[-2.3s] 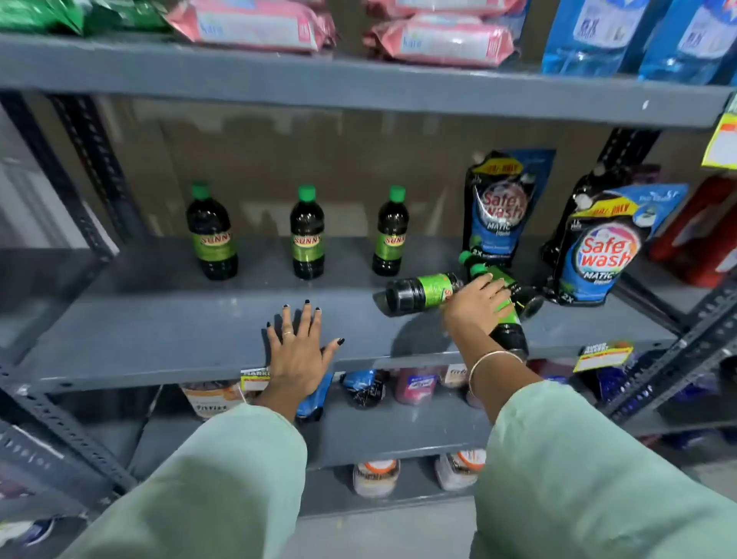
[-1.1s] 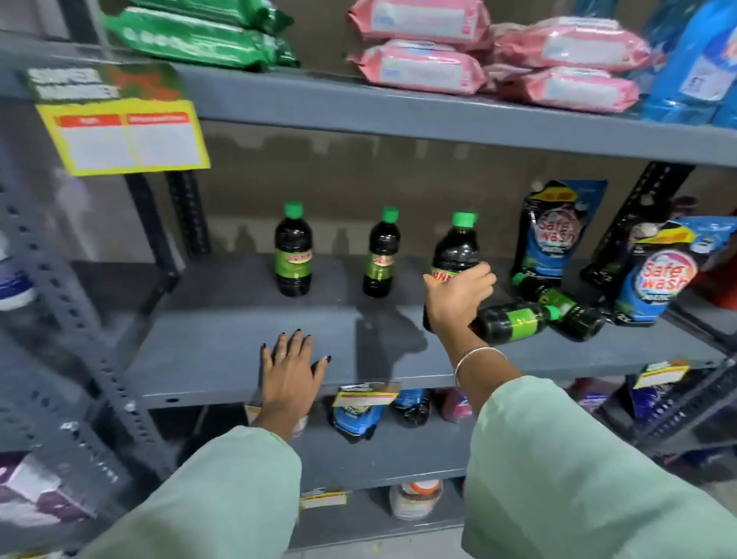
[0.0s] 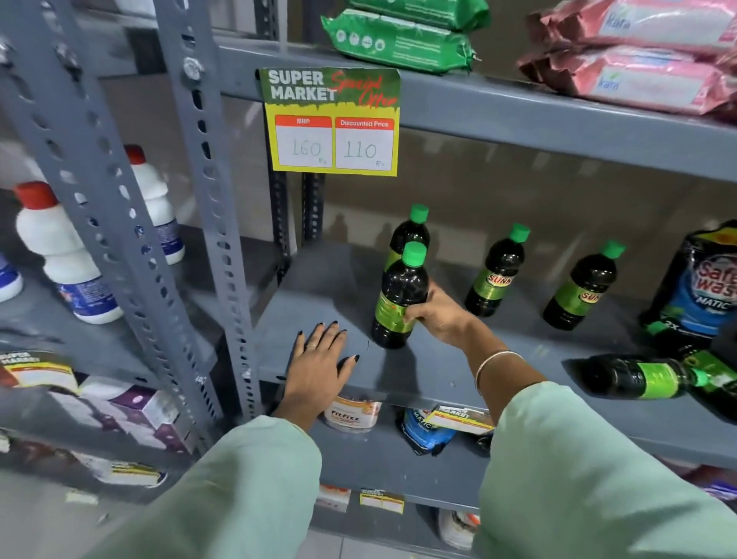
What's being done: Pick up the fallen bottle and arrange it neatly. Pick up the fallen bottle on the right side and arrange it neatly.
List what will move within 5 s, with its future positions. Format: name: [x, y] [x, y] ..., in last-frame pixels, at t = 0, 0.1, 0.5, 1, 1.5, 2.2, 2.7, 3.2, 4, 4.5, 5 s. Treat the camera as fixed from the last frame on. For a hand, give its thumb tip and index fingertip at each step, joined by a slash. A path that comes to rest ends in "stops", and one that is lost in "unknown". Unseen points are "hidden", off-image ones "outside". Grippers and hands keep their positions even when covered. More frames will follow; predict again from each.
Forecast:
dark Sunny bottle with green cap: [645, 378] [645, 378] [645, 378] [645, 378] [645, 378] [645, 378] [628, 373] [552, 312] [517, 313] [511, 312] [510, 311]
left hand: [354, 354]/[343, 325] [356, 353]/[344, 325] [355, 359]/[343, 324] [353, 355]/[342, 322] [353, 355]/[342, 323] [454, 379]/[436, 352] [470, 380]/[451, 349] [459, 379]/[439, 346] [453, 379]/[435, 350] [455, 380]/[437, 345] [449, 380]/[432, 357]
right hand: [404, 326]/[394, 292] [410, 326]/[395, 293] [393, 337]/[400, 306] [377, 328]/[406, 305] [366, 326]/[405, 304] [603, 325]/[652, 343] [633, 343]/[630, 362] [532, 310]/[579, 300] [492, 332]/[527, 322] [482, 338]/[517, 324] [478, 344]/[506, 327]

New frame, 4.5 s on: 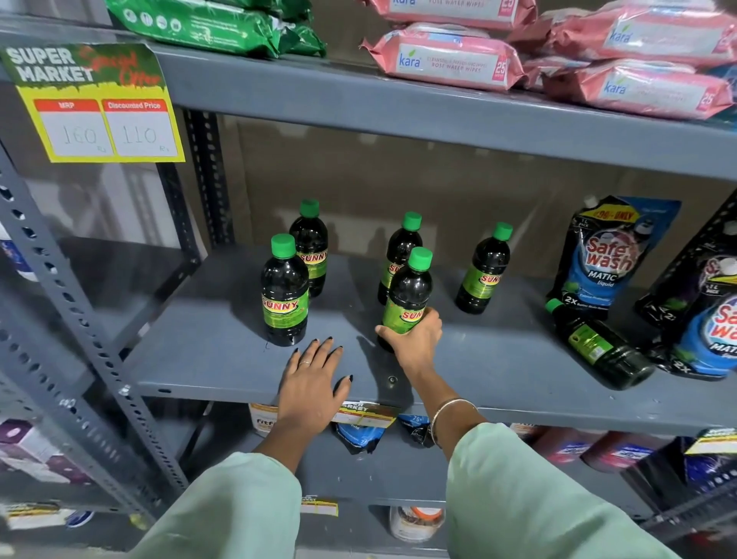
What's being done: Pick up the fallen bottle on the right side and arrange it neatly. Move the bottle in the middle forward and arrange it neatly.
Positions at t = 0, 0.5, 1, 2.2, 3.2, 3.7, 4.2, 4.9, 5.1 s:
dark Sunny bottle with green cap: [600, 346] [600, 346] [600, 346] [549, 301] [507, 310] [504, 309] [499, 308] stops
left hand: [347, 373]/[338, 340] [346, 374]/[336, 352] [349, 372]/[339, 344] [482, 386]/[442, 356] [463, 386]/[435, 351] stops
right hand: [380, 329]/[417, 311] [378, 335]/[407, 315] [425, 345]/[468, 324] [537, 326]/[581, 311] [492, 341]/[520, 324] [486, 334]/[520, 319] [483, 337]/[517, 313] [484, 342]/[504, 323] [487, 346]/[502, 321]

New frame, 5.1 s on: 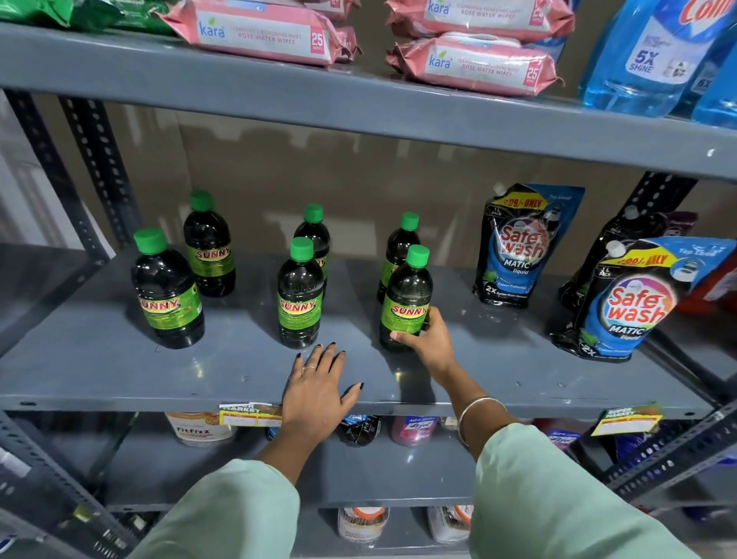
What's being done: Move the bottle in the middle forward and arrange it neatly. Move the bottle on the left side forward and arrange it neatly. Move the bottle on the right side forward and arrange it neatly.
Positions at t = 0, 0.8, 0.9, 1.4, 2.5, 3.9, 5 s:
dark Sunny bottle with green cap: [168, 292] [168, 292] [168, 292] [168, 292] [173, 293] [167, 325] [163, 323]
left hand: [359, 378]/[341, 344] [409, 284]/[391, 258] [388, 276]/[364, 253] [310, 292]/[300, 266] [170, 290]/[164, 258] [159, 315]/[155, 283] [301, 293]/[300, 263]
right hand: [393, 339]/[412, 313] [388, 340]/[423, 329] [381, 340]/[416, 340] [291, 332]/[313, 300] [158, 327]/[190, 291] [166, 369]/[194, 326] [286, 332]/[308, 297]

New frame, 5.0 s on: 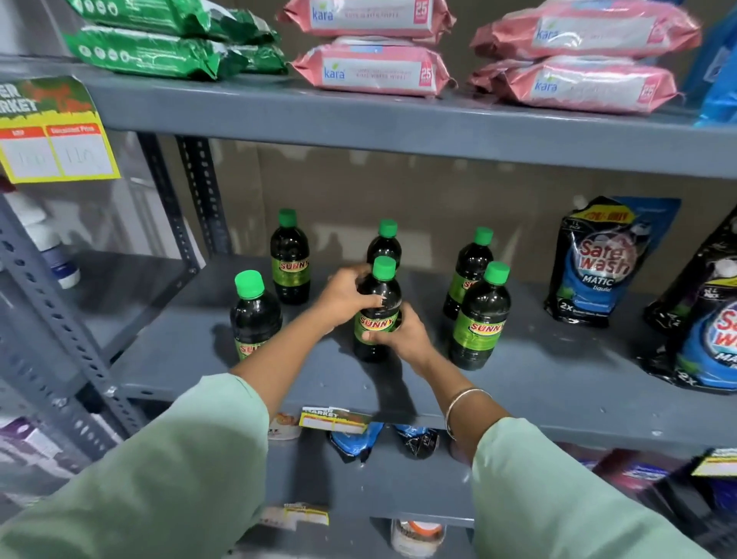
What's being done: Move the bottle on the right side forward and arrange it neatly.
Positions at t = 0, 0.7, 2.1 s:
dark Sunny bottle with green cap: [377, 311] [378, 345] [383, 340]
dark Sunny bottle with green cap: [480, 318] [480, 318] [492, 346]
left hand: [381, 304]/[378, 275] [385, 335]/[383, 304] [506, 332]/[496, 311]
right hand: [363, 341]/[382, 308] [366, 375]/[386, 332] [492, 377]/[492, 344]

